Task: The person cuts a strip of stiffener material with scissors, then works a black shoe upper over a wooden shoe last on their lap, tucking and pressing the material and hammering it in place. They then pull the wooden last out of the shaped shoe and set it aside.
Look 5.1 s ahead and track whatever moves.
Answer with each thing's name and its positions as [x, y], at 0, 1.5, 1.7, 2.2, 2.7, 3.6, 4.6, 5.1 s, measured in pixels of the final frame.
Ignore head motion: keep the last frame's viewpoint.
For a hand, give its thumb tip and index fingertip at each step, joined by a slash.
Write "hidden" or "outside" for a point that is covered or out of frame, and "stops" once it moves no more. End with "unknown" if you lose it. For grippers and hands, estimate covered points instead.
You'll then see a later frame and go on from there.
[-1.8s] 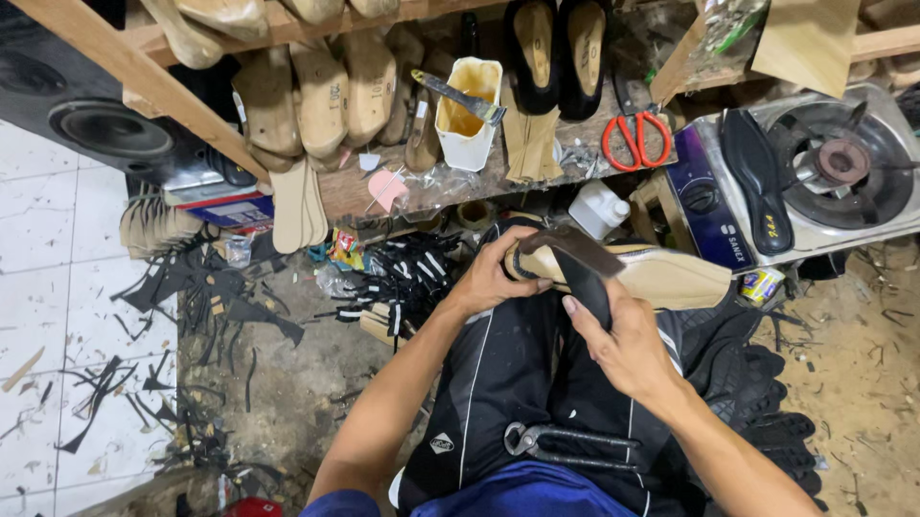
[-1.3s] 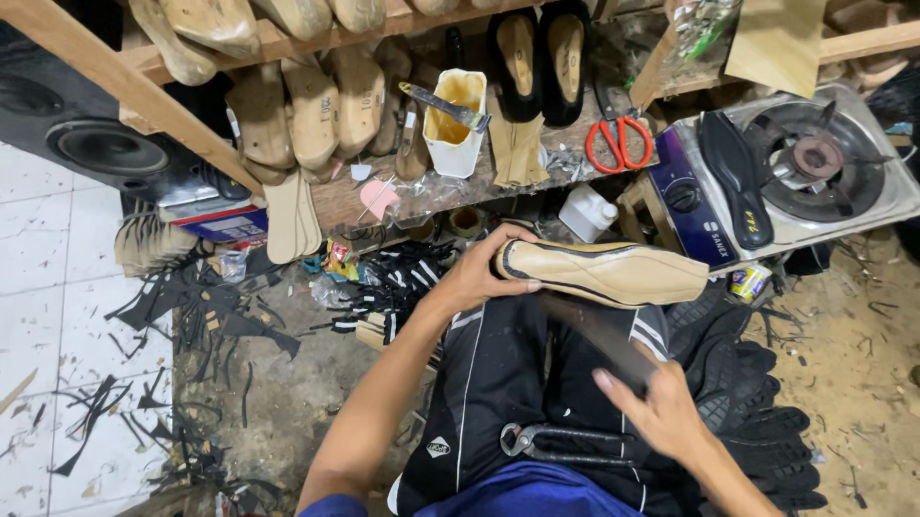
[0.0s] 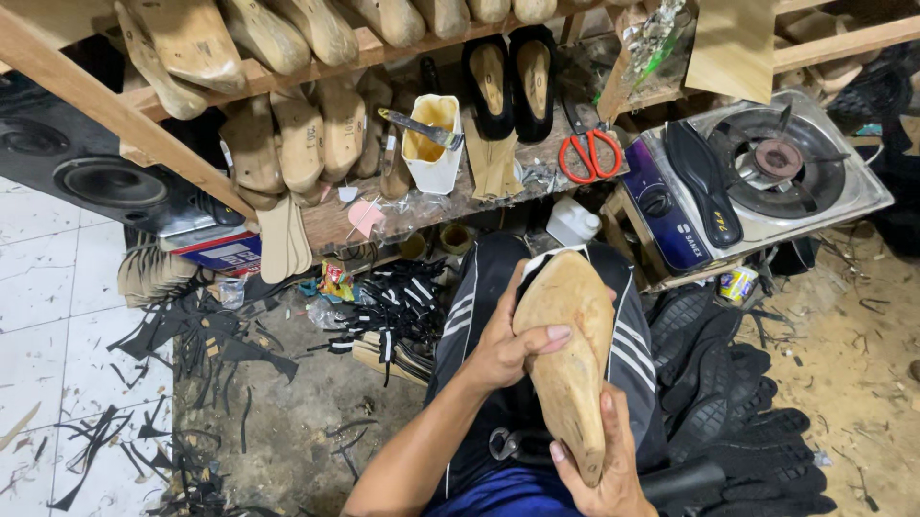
wooden shoe last: [569, 352] [520, 289] [530, 317] [503, 343] [478, 360] [513, 388] [489, 369] [606, 354]
red-handled scissors: [586, 144] [586, 144] [586, 144] [586, 144] [581, 146] [578, 367] [606, 370] [779, 334]
left hand: [563, 334]/[570, 261] [482, 235]/[523, 223] [513, 286]/[541, 243] [495, 285]/[492, 267] [463, 311]/[461, 295] [523, 333]/[527, 310] [476, 306]/[469, 275] [507, 372]/[491, 329]
right hand: [557, 443]/[610, 393] [575, 396]/[558, 332] [562, 432]/[556, 353] [555, 377]/[547, 349] [585, 164]/[600, 129] [561, 369]/[575, 345] [572, 418]/[569, 367] [728, 324]/[724, 332]

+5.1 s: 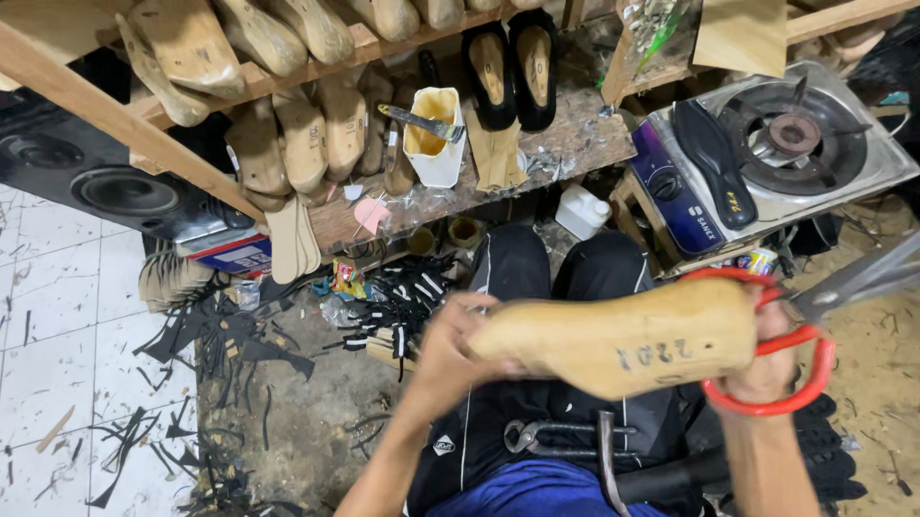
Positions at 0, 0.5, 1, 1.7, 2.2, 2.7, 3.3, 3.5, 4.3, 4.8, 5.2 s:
wooden shoe last: [618, 342] [470, 260] [416, 255] [412, 250] [423, 246] [413, 240] [393, 233] [407, 240] [545, 291] [547, 288] [557, 290]
red-handled scissors: [798, 316] [620, 347] [579, 359] [573, 357] [578, 349] [626, 258] [582, 118] stops
left hand: [517, 363]/[500, 321] [557, 335]/[543, 296] [524, 305]/[488, 270] [522, 313]/[484, 272] [532, 318]/[507, 276] [491, 289]/[467, 255] [430, 272]/[438, 255] [460, 265]/[461, 247] [604, 331]/[600, 309] [483, 302]/[458, 270] [494, 310]/[470, 278]
right hand: [745, 307]/[740, 316] [610, 350]/[586, 343] [539, 360]/[564, 338] [549, 357]/[565, 352] [559, 351]/[569, 351] [599, 260]/[623, 267] [583, 124]/[600, 100] [579, 153]/[572, 147] [631, 311]/[637, 315] [641, 292]/[642, 297] [648, 291]/[646, 295]

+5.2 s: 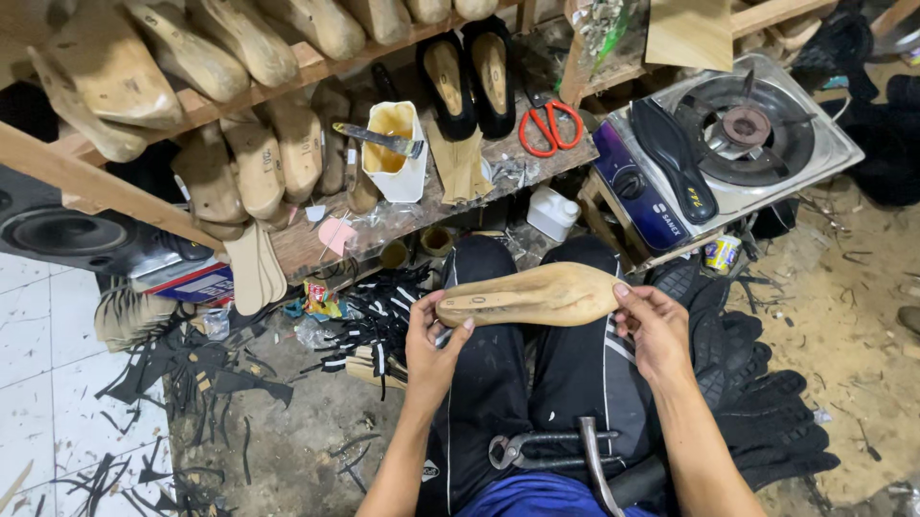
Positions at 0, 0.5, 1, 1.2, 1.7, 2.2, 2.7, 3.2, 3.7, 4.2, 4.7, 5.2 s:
wooden shoe last: [532, 296] [520, 290] [523, 291] [521, 290] [535, 291] [530, 296] [524, 299] [513, 304] [490, 312] [501, 304] [518, 291] [518, 291]
black shoe upper: hidden hidden hidden hidden hidden hidden hidden hidden [602, 320] [659, 376] [802, 370] [790, 380]
left hand: [471, 322]/[444, 291] [614, 304]/[630, 249] [623, 307]/[645, 263] [615, 307]/[641, 262] [575, 330]/[584, 304] [459, 328]/[432, 297] [453, 329]/[428, 296] [429, 334]/[406, 305] [415, 339]/[387, 314] [413, 342]/[378, 314] [648, 404]/[664, 372] [652, 423]/[648, 380]
right hand: [622, 290]/[620, 294] [627, 283]/[624, 287] [630, 290]/[633, 278] [620, 290]/[633, 271] [617, 309]/[638, 289] [607, 311]/[632, 287] [603, 317]/[629, 294] [696, 296]/[685, 289] [604, 335]/[621, 319] [719, 389]/[726, 389] [850, 371]/[850, 365] [796, 362]/[760, 321]

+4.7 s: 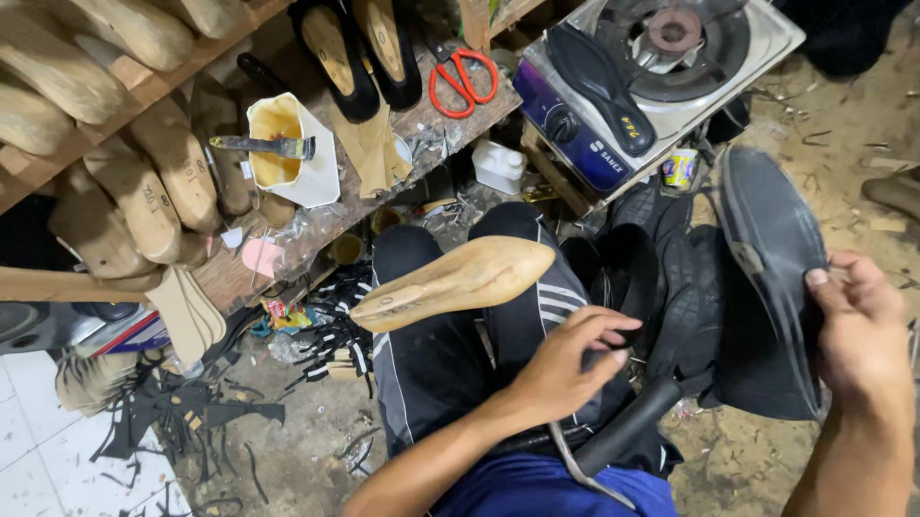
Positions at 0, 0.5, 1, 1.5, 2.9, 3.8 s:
wooden shoe last: [456, 283] [456, 283] [456, 283] [456, 283] [467, 281] [477, 278]
black shoe upper: [769, 280] [749, 313] [571, 270] [565, 273] [517, 259] [525, 264]
left hand: [617, 359]/[628, 324] [616, 388]/[607, 344] [449, 357]/[442, 330] [502, 351]/[475, 309] [390, 321]/[386, 301] [403, 325]/[390, 291]
right hand: [816, 272]/[815, 265] [754, 288]/[716, 250] [696, 247]/[685, 233] [664, 236]/[657, 223] [585, 229]/[596, 233] [600, 233]/[603, 238]

